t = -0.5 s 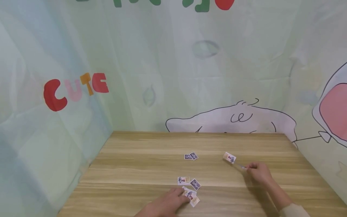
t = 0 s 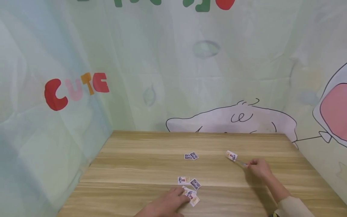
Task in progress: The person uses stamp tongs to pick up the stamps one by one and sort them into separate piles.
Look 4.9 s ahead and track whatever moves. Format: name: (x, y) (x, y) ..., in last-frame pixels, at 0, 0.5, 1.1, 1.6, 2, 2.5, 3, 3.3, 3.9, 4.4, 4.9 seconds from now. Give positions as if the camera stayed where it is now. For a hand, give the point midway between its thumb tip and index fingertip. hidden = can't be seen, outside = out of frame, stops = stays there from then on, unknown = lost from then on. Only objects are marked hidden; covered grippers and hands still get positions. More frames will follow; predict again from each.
metal stamp tongs: (242, 163) (243, 164) (243, 166) (245, 167) (240, 171) (233, 176) (227, 184) (220, 191) (211, 196) (208, 196) (207, 195)
right hand: (241, 165) (241, 166) (240, 168) (244, 170) (238, 173) (232, 178) (226, 185) (219, 192) (210, 196) (207, 196) (206, 195)

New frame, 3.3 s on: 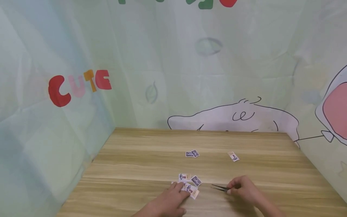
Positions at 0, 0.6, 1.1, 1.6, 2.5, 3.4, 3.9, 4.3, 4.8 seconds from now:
metal stamp tongs: (221, 188) (211, 193) (209, 193) (208, 193) (217, 188) (227, 182) (233, 179) (239, 176) (245, 171)
cream illustrated postage stamp: (192, 192) (192, 192) (192, 192) (194, 191) (203, 184) (213, 177) (220, 173) (226, 169) (233, 164)
left hand: (182, 200) (182, 200) (183, 200) (183, 201) (178, 195) (171, 194) stops
right hand: (220, 189) (211, 193) (208, 193) (207, 192) (216, 189) (226, 184) (233, 181) (238, 178) (244, 173)

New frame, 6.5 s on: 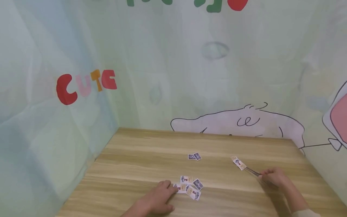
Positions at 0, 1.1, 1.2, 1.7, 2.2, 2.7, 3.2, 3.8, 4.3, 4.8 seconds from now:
metal stamp tongs: (254, 172) (246, 177) (245, 178) (234, 182) (225, 184) (218, 185) (212, 186) (205, 189) (199, 191) (195, 189)
right hand: (253, 174) (245, 180) (244, 181) (234, 184) (223, 185) (217, 186) (211, 187) (205, 190) (198, 191) (194, 190)

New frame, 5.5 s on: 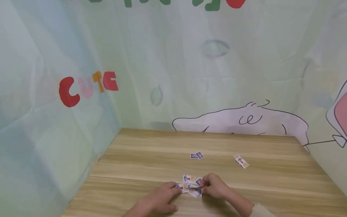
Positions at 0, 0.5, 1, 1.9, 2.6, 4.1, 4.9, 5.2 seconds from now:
metal stamp tongs: (196, 188) (197, 188) (206, 187) (221, 186) (234, 185) (251, 177) (252, 173) (251, 172)
cream illustrated postage stamp: (183, 187) (184, 187) (192, 184) (208, 180) (220, 178) (238, 169) (240, 164) (240, 164)
left hand: (174, 197) (175, 198) (177, 198) (183, 198) (185, 201) stops
right hand: (195, 188) (197, 189) (205, 190) (221, 188) (233, 187) (250, 180) (251, 175) (250, 175)

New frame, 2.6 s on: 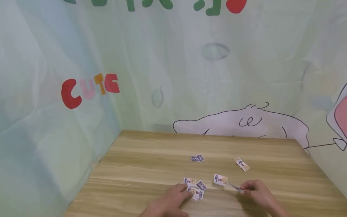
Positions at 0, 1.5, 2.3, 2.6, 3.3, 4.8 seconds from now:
metal stamp tongs: (235, 187) (251, 180) (252, 175) (252, 175) (258, 176) (244, 184)
cream illustrated postage stamp: (221, 180) (238, 171) (240, 167) stops
right hand: (233, 190) (250, 183) (251, 177) (251, 178) (256, 179) (243, 187)

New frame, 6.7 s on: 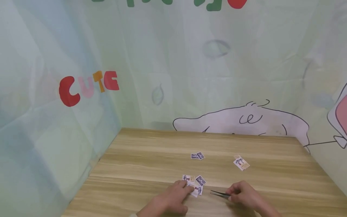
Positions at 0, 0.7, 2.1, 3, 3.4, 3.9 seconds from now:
metal stamp tongs: (220, 194) (212, 194) (211, 193) (221, 194) (225, 193) (228, 191)
cream illustrated postage stamp: (196, 189) (196, 189) (196, 189) (205, 190) (209, 188) (213, 185)
right hand: (221, 196) (213, 196) (210, 194) (220, 196) (224, 196) (227, 194)

